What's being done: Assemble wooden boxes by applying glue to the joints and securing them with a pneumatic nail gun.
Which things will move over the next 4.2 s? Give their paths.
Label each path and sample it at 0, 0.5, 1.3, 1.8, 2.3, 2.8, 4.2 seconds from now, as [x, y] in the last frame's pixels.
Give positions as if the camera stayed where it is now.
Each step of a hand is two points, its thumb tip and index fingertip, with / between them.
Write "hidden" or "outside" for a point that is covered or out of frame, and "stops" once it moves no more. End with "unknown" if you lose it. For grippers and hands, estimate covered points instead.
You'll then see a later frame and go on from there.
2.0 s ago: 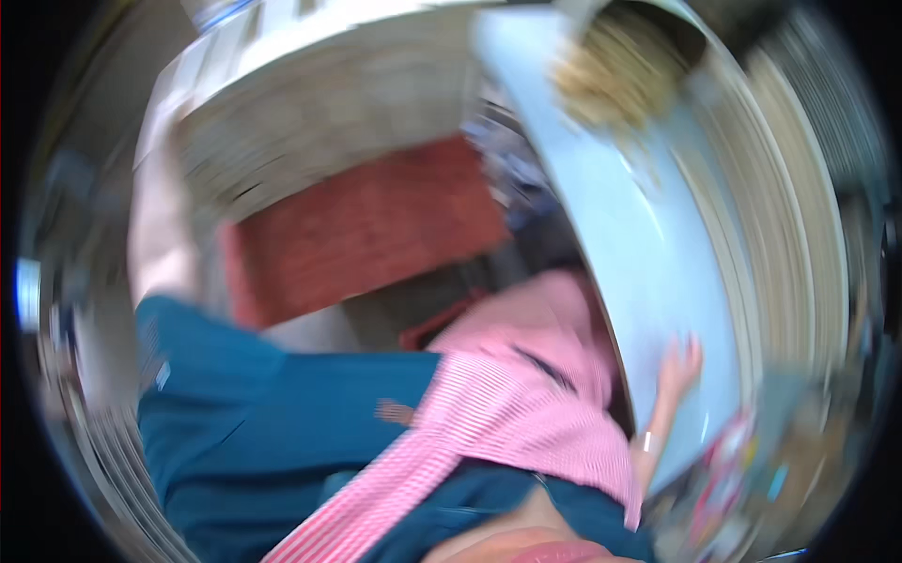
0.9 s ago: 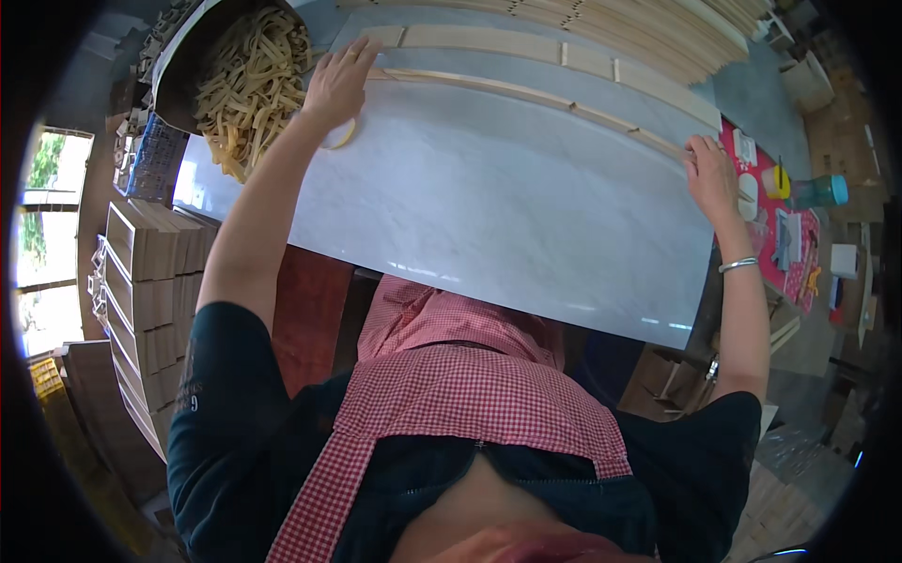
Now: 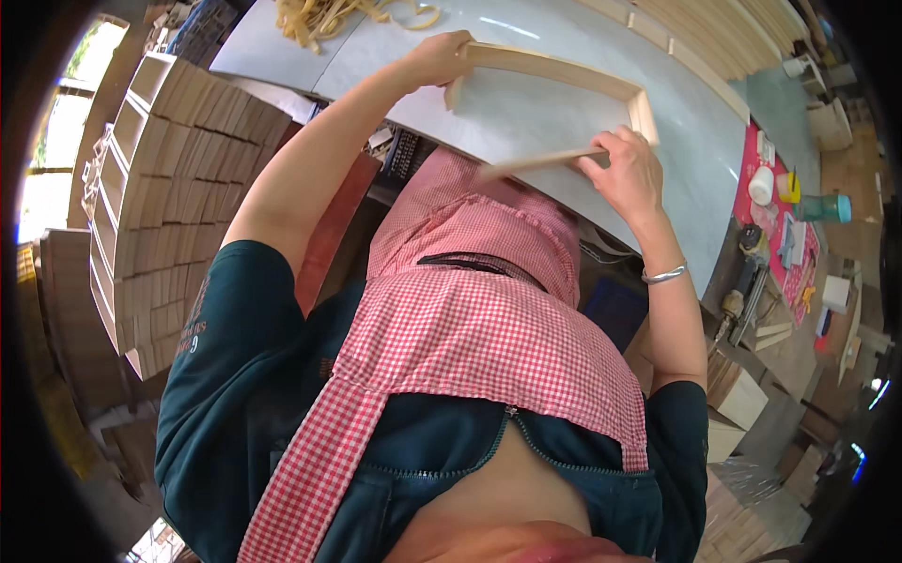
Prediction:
grooved wooden strip folding into a box frame: [552, 110] [555, 112] [544, 112] [546, 104] [539, 104] [572, 108] [552, 113]
tan rubber band: [413, 15] [413, 15] [413, 15] outside [478, 25] [472, 66] hidden
left hand: [461, 69]/[470, 55] [489, 73]/[479, 58] [473, 130]/[481, 64] [479, 136]/[484, 66] [474, 131]/[466, 43] [474, 130]/[479, 63] [465, 131]/[469, 59]
right hand: [587, 150]/[597, 140] [560, 142]/[575, 138] [476, 53]/[475, 40] outside [500, 34]/[509, 36] [489, 81]/[498, 82] [646, 113]/[654, 98]

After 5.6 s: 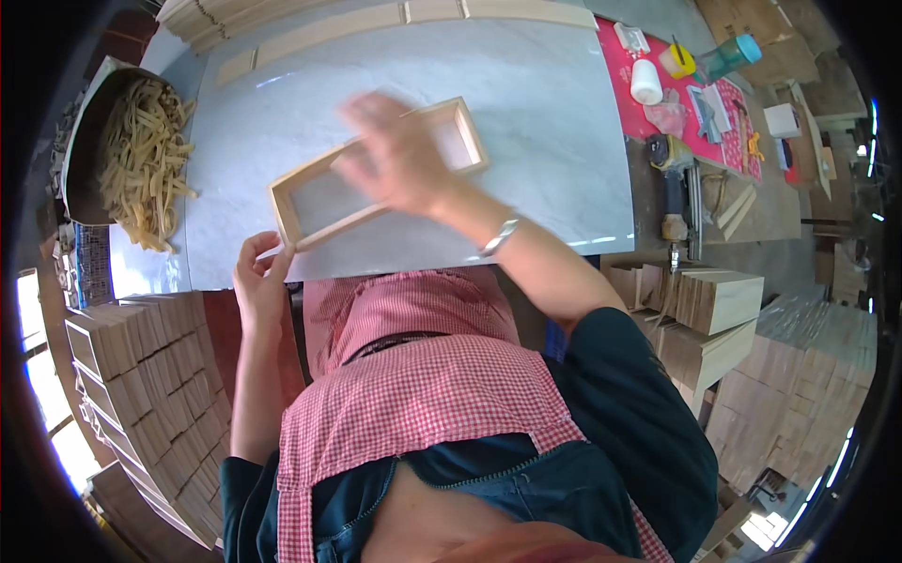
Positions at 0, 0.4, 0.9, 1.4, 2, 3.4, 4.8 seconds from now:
grooved wooden strip folding into a box frame: [374, 176] [376, 173] [365, 157] [375, 148] [352, 161] [351, 159] [361, 163]
white glue bottle with red nozzle: [645, 82] [647, 73] [709, 86] [656, 103] [328, 200] [365, 133] [549, 163]
left hand: [293, 247]/[287, 235] [346, 257]/[346, 244] [315, 116]/[323, 134] [368, 147]/[368, 115] [399, 230]/[393, 198] [397, 228]/[391, 205] [392, 232]/[382, 216]
right hand: [343, 155]/[343, 109] [627, 78]/[655, 83] [715, 90]/[716, 99] [686, 114]/[669, 96] [336, 193]/[355, 145] [365, 129]/[397, 90] [551, 158]/[587, 134]

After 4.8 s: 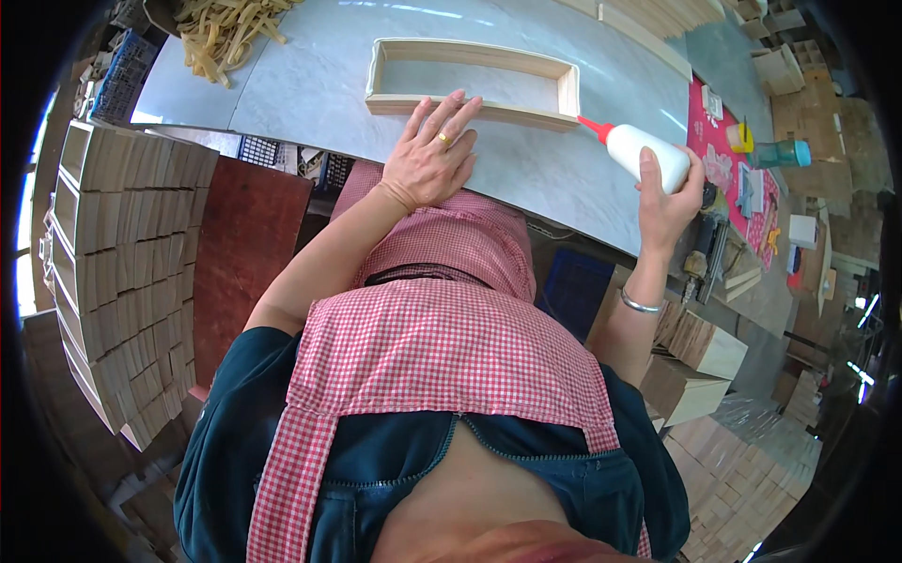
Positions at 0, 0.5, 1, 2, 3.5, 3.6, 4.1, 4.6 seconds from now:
grooved wooden strip folding into a box frame: [475, 84] [478, 79] [473, 78] [479, 83] [466, 90] [470, 92] [465, 103] [465, 103]
white glue bottle with red nozzle: [643, 155] [470, 104] [536, 120] [655, 153] hidden [718, 141] stops
thin rectangular wooden panel: hidden hidden hidden hidden hidden [649, 428] [704, 186] [452, 68]
left hand: [472, 157]/[469, 139] [476, 162]/[479, 140] [474, 158]/[476, 136] [466, 157]/[469, 126] [449, 144]/[454, 124] [454, 147]/[458, 128] [499, 154]/[495, 129] [354, 91]/[364, 86]
right hand: [645, 152]/[674, 149] [466, 104]/[500, 82] [533, 117]/[567, 105] [661, 156]/[680, 162] [704, 374]/[697, 385] [707, 382]/[697, 388] [690, 244]/[726, 210] [545, 119]/[540, 51]

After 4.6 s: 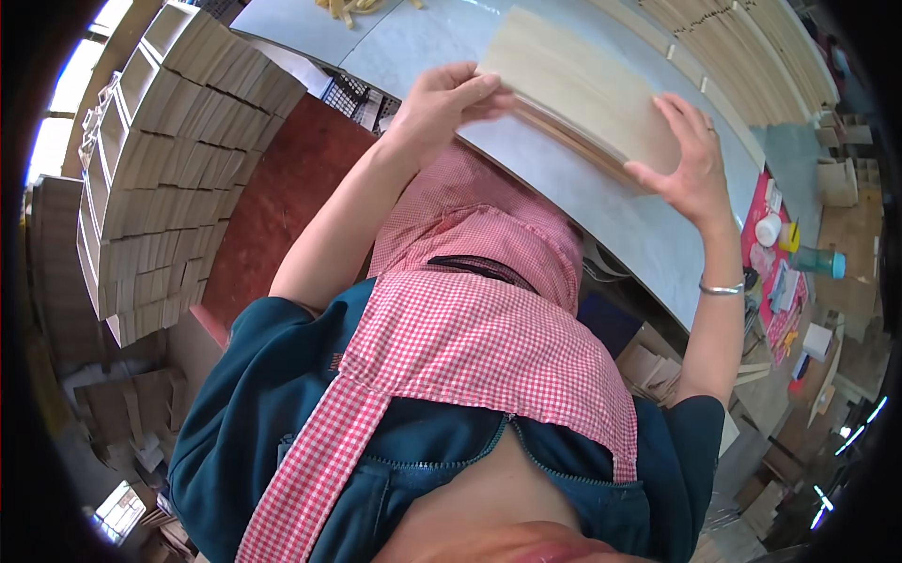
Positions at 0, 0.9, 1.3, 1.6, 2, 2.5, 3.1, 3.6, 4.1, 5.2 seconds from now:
grooved wooden strip folding into a box frame: [564, 137] [555, 135] [546, 132] [556, 139] [556, 138] [544, 139] [563, 144] [556, 123] [558, 129] [570, 136]
thin rectangular wooden panel: [578, 91] [570, 98] [565, 100] [577, 107] [579, 112] [570, 113] [593, 118] [585, 110] [587, 110] [596, 117]
left hand: [486, 79]/[491, 78] [480, 89]/[473, 78] [479, 90]/[474, 81] [472, 90]/[471, 78] [463, 76]/[468, 78] [466, 76]/[466, 81] [549, 83]/[551, 63] [606, 170]/[620, 142] stops
right hand: [639, 164]/[653, 104] [618, 157]/[633, 109] [611, 155]/[627, 107] [630, 152]/[648, 120] [646, 188]/[640, 188] [632, 187]/[635, 188] [664, 160]/[665, 158] [648, 144]/[654, 145] [652, 150]/[654, 152] [747, 222]/[747, 224]

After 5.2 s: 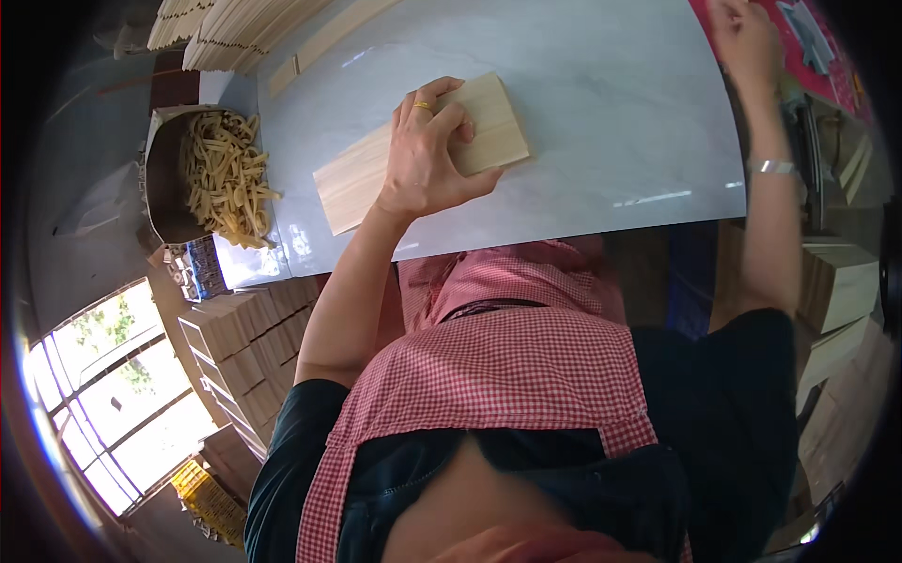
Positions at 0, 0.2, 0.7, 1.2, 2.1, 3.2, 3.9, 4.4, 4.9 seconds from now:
grooved wooden strip folding into a box frame: [430, 180] [431, 184] [429, 186] [429, 187] [431, 189] [445, 177] [440, 183] [446, 182] [453, 179]
thin rectangular wooden panel: [420, 149] [422, 149] [418, 151] [420, 152] [416, 154] [432, 148] [429, 151] [436, 148] [440, 145]
yellow pneumatic nail gun: [801, 141] [801, 141] [801, 141] [801, 141] [788, 116] [573, 181] [561, 141] [551, 132] [522, 106]
left hand: [487, 168]/[459, 142] [489, 168]/[462, 142] [486, 158]/[460, 134] [497, 151]/[465, 132] [505, 149]/[471, 127] [530, 152]/[502, 115] [522, 144]/[491, 104] [523, 144]/[498, 93] [529, 139]/[502, 95]
right hand: [703, 14]/[707, 14] [544, 82]/[536, 68] [534, 106]/[526, 97] [549, 145]/[552, 149] [780, 153]/[805, 144] [608, 204]/[630, 213] [588, 167]/[613, 180] [581, 161]/[608, 173] [562, 133]/[591, 148]

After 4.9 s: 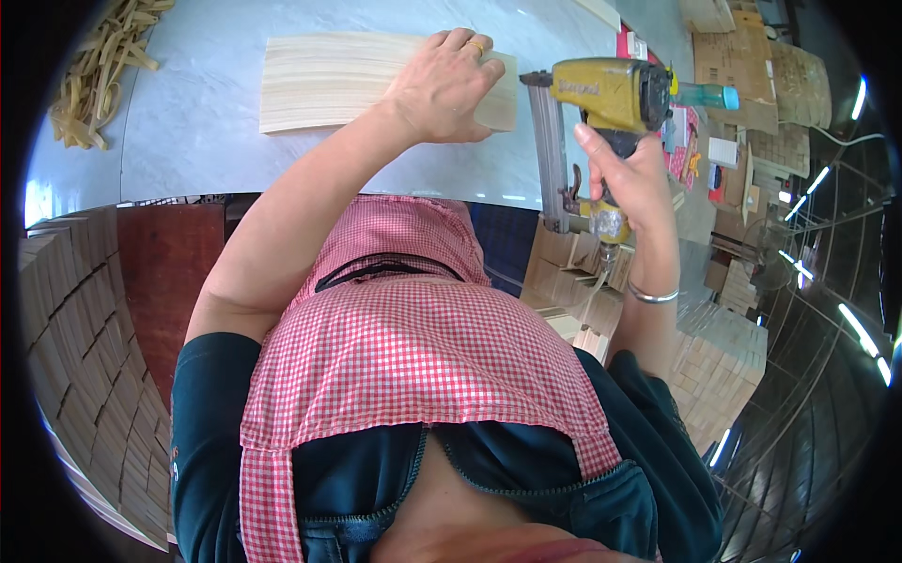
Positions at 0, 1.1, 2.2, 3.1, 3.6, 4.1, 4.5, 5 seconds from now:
grooved wooden strip folding into a box frame: [381, 120] [398, 109] [438, 97] [436, 111] [442, 104] [444, 105] [444, 100] [431, 104]
thin rectangular wooden panel: [386, 82] [404, 75] [434, 64] [453, 90] [448, 88] [453, 91] [451, 88] [443, 88]
yellow pneumatic nail gun: [599, 113] [627, 162] [606, 244] [593, 184] [579, 143] [582, 154] [586, 153] [505, 169]
left hand: [482, 114]/[486, 71] [395, 129]/[415, 52] [340, 119]/[348, 40] [359, 145]/[358, 72] [369, 142]/[368, 68] [368, 146]/[369, 72] [374, 145]/[365, 77] [384, 154]/[371, 58]
right hand: [580, 132]/[582, 148] [571, 162]/[569, 152] [556, 242]/[555, 239] [576, 202]/[575, 207] [564, 162]/[567, 172] [561, 168]/[562, 180] [560, 169]/[561, 176] [483, 208]/[486, 184]

